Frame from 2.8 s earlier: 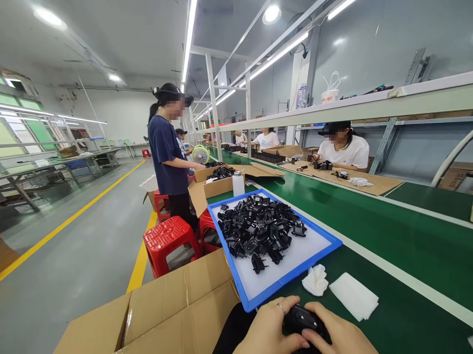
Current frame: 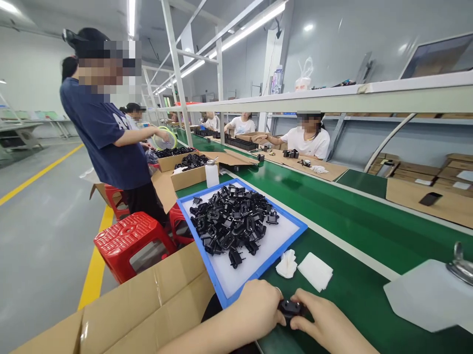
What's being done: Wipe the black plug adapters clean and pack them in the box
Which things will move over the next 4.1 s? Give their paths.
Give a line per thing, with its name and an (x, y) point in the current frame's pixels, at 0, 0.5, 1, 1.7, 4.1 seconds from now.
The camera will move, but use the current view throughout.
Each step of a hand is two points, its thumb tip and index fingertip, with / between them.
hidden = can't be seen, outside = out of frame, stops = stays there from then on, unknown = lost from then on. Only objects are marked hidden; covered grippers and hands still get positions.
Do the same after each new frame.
black plug adapter: (290, 310) (290, 311) (290, 312) (286, 305) (280, 333)
left hand: (285, 323)/(280, 314) (276, 303)/(277, 308) (288, 323)/(283, 309) (288, 319)/(286, 299) (283, 326)/(291, 326)

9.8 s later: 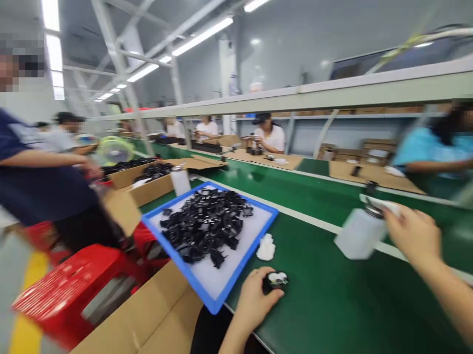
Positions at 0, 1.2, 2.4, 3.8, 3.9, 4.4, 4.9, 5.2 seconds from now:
black plug adapter body: (276, 282) (267, 280) (264, 281) (247, 255) (239, 247) (235, 243) (243, 263) (265, 287)
folded white wiping cloth: hidden (280, 252) (266, 266) (291, 269) (290, 269) (288, 265) (262, 304) (296, 271)
left hand: (280, 291)/(276, 272) (266, 278)/(263, 260) (264, 275)/(260, 262) (239, 247)/(247, 249) (230, 240)/(239, 242) (228, 236)/(234, 237) (246, 260)/(242, 256) (272, 293)/(267, 279)

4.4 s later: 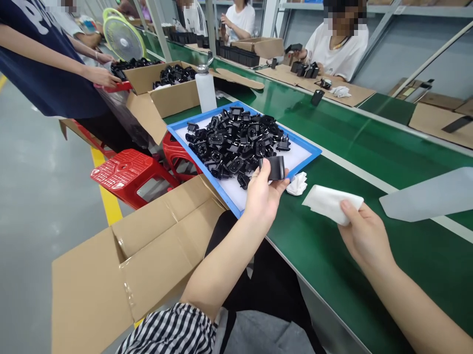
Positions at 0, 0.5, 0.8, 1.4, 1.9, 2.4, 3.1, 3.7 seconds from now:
black plug adapter body: (275, 168) (279, 190) (295, 216) (294, 217) (294, 217) (291, 220) (293, 219) (301, 216)
black two-pin plug cap: hidden hidden hidden (236, 164) (316, 211) (297, 213) (296, 215) (302, 214)
folded white wiping cloth: (331, 204) (294, 228) (334, 212) (329, 205) (336, 200) stops
left hand: (265, 161)/(272, 164) (283, 188)/(275, 185) (300, 222)/(296, 210) (236, 168)/(232, 159) (315, 221)/(313, 197) (294, 227)/(287, 203) (293, 222)/(291, 207) (286, 219)/(288, 219)
right hand: (340, 196)/(334, 192) (312, 220)/(300, 211) (330, 197)/(328, 207) (336, 196)/(332, 196) (317, 219)/(313, 199) (308, 214)/(303, 210) (298, 219)/(296, 216) (301, 219)/(299, 219)

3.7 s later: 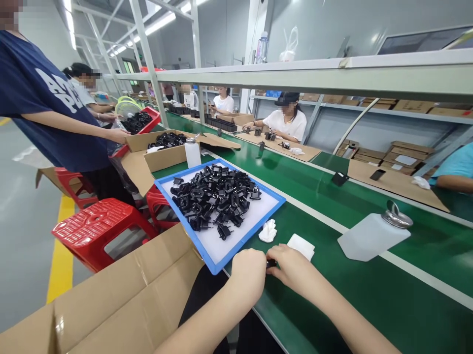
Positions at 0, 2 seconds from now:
left hand: (258, 269)/(260, 269) (264, 265)/(272, 265)

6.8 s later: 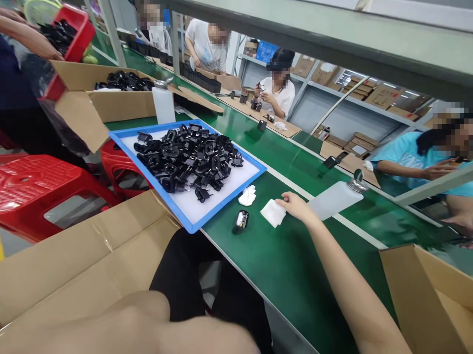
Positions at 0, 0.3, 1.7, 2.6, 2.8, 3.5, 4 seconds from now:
folded white wiping cloth: (273, 212) (277, 213) (369, 183) (369, 185) (369, 185) (268, 204) (240, 229)
right hand: (275, 202)/(277, 198) (275, 210)/(281, 209) (365, 185)/(363, 180) (366, 187)/(363, 180) (365, 187)/(362, 180) (273, 203)/(271, 202) (248, 238)/(235, 233)

